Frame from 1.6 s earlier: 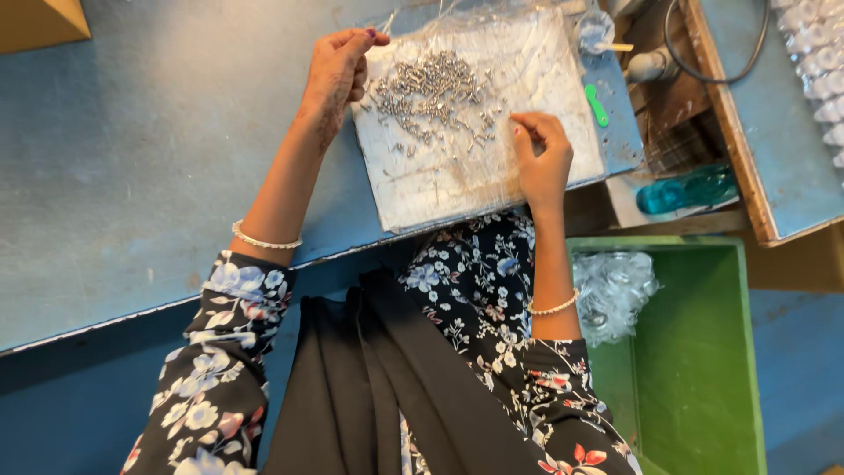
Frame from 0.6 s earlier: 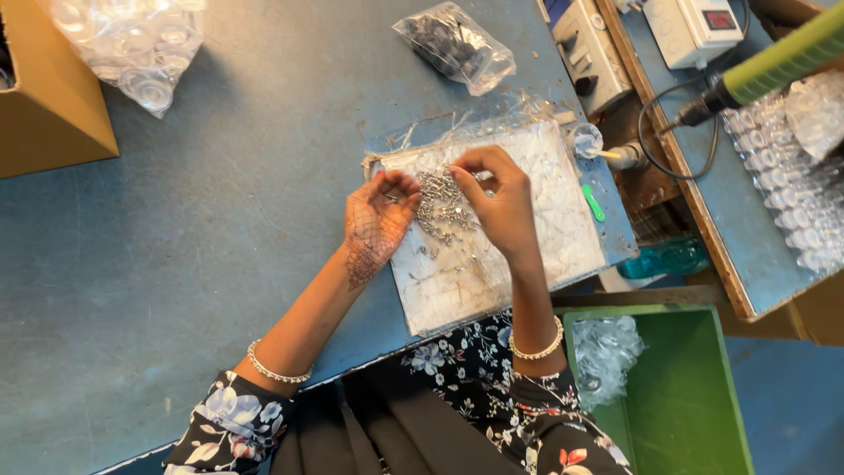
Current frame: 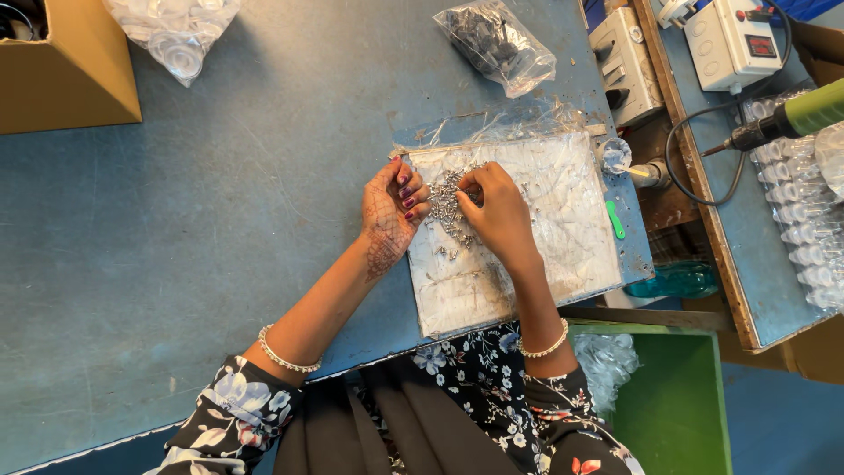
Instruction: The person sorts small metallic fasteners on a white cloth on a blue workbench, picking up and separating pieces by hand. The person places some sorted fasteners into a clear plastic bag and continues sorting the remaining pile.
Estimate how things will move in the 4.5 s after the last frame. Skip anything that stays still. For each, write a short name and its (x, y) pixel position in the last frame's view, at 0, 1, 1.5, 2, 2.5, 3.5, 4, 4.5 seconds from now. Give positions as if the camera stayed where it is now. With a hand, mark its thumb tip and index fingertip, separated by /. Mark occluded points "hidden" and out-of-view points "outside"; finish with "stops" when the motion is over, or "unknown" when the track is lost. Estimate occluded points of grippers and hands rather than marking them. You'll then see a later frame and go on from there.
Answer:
handful of small metal screws: hidden (425, 192) (416, 187) (408, 182) (399, 177) (385, 167) (379, 161) (375, 160)
left hand: (396, 158)/(397, 183) (407, 152)/(447, 159) (394, 147)/(402, 164) (398, 150)/(400, 172) (392, 149)/(408, 154) (367, 143)/(388, 144) (365, 138)/(395, 127) (358, 136)/(391, 122)
right hand: (458, 195)/(463, 187) (446, 186)/(427, 176) (471, 166)/(464, 159) (460, 180)/(467, 170) (456, 168)/(450, 155) (434, 159)/(430, 152) (417, 178)/(426, 173) (413, 185)/(420, 178)

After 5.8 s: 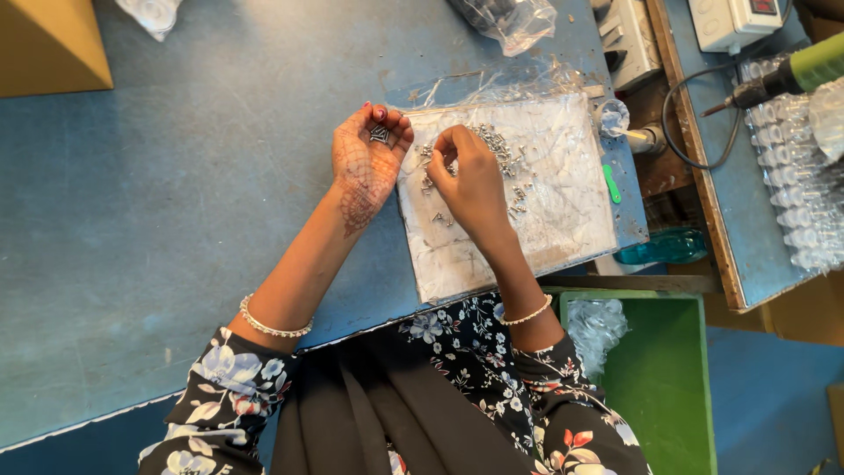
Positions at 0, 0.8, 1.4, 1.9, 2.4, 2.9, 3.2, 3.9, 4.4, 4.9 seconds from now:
handful of small metal screws: (378, 135) (409, 155) (431, 171) (417, 167) (417, 166) (416, 162) (412, 159) stops
left hand: (368, 105)/(375, 118) (404, 129)/(414, 137) (426, 140)/(461, 148) (418, 141)/(416, 155) (420, 140)/(416, 155) (419, 136)/(414, 152) (412, 131)/(410, 148) (405, 127)/(405, 144) stops
right hand: (431, 154)/(440, 148) (501, 135)/(501, 130) (477, 144)/(480, 133) (516, 223)/(515, 210) (512, 218)/(519, 213) (515, 195)/(509, 188) (495, 195)/(498, 189) (501, 193)/(501, 189) (485, 199)/(487, 190) (514, 178)/(511, 179)

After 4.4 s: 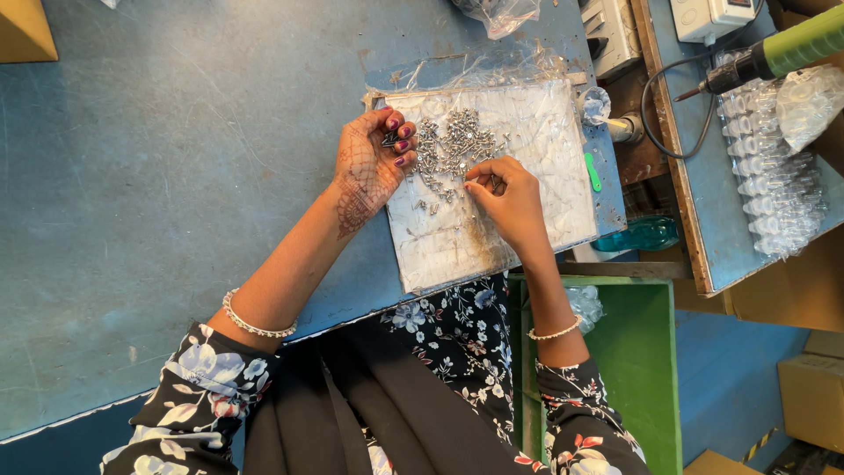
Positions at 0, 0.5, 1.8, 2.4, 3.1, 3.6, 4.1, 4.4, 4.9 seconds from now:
handful of small metal screws: (389, 139) (390, 141) (393, 139) (393, 139) (408, 148) (387, 145) (399, 148) (398, 157) (395, 160)
left hand: (386, 108)/(386, 127) (389, 109)/(389, 127) (393, 109)/(392, 127) (394, 110)/(392, 127) (403, 119)/(435, 121) (392, 115)/(384, 136) (398, 117)/(404, 133) (411, 118)/(399, 143) (414, 123)/(393, 152)
right hand: (469, 186)/(471, 176) (498, 164)/(495, 165) (472, 172)/(469, 168) (438, 218)/(436, 206) (443, 180)/(454, 173) (424, 210)/(420, 198) (446, 166)/(450, 159) (496, 174)/(491, 163) (481, 207)/(489, 200)

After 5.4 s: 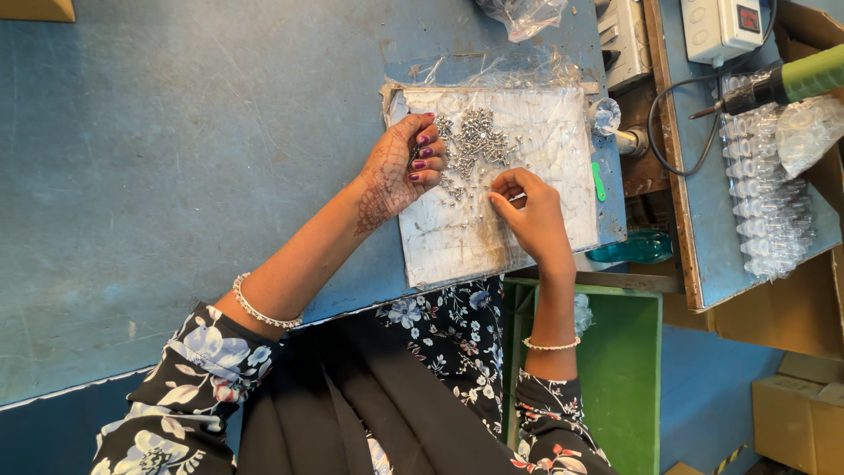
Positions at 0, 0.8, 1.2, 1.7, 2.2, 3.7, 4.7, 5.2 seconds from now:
handful of small metal screws: (415, 150) (412, 151) (428, 163) (372, 133) (370, 127) (377, 127) stops
left hand: (431, 115)/(414, 143) (427, 118)/(413, 145) (428, 131)/(456, 145) (377, 89)/(367, 120) (378, 89)/(367, 119) (384, 87)/(373, 116) (390, 84)/(378, 118) (392, 84)/(379, 118)
right hand: (492, 196)/(496, 189) (500, 192)/(500, 181) (474, 154)/(474, 143) (409, 220)/(419, 163) (433, 184)/(442, 131) (470, 196)/(477, 192) (460, 193)/(461, 186) (445, 177)/(444, 168)

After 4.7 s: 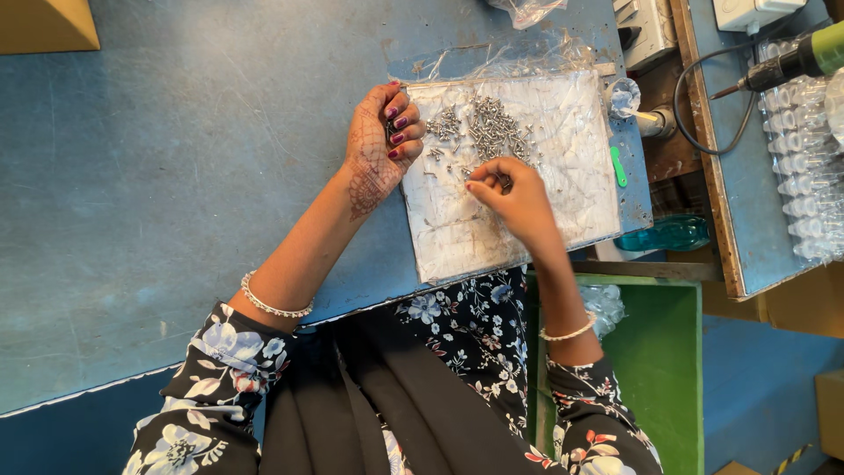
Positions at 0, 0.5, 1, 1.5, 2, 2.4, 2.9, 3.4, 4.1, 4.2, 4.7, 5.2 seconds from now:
right hand: (471, 185)/(472, 179) (452, 170)/(452, 161) (429, 177)/(434, 168) (437, 181)/(439, 174) (502, 116)/(495, 116) (468, 117)/(474, 116) (450, 194)/(453, 190) (500, 132)/(495, 121) (473, 136)/(481, 133) (474, 139)/(482, 136) (470, 138)/(462, 137) (443, 156)/(451, 151)

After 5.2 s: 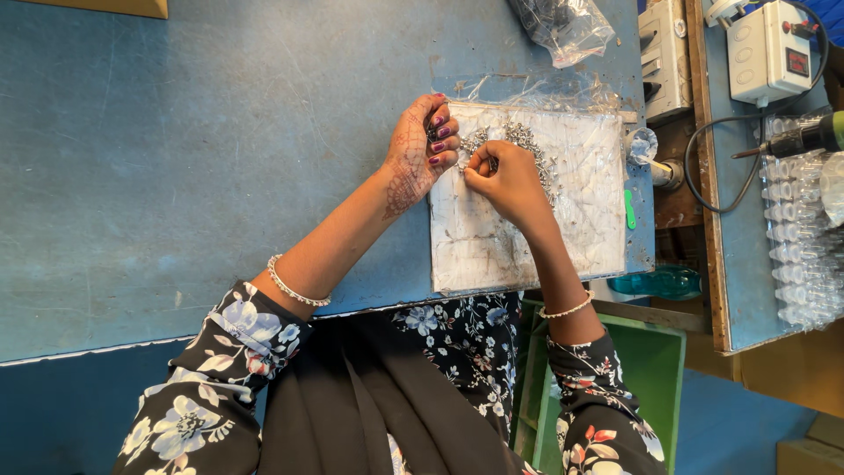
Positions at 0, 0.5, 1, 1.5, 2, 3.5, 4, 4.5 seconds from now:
handful of small metal screws: (431, 135) (432, 131) (454, 152) (433, 143) (432, 138) stops
left hand: (440, 94)/(431, 122) (439, 90)/(435, 117) (461, 120)/(489, 127) (446, 104)/(425, 134) (446, 100)/(423, 129) stops
right hand: (467, 174)/(475, 170) (471, 174)/(476, 170) (462, 143)/(457, 133) (484, 174)/(485, 168) (495, 165)/(496, 155) (479, 152)/(482, 141) (498, 129)/(496, 129) (476, 148)/(477, 138)

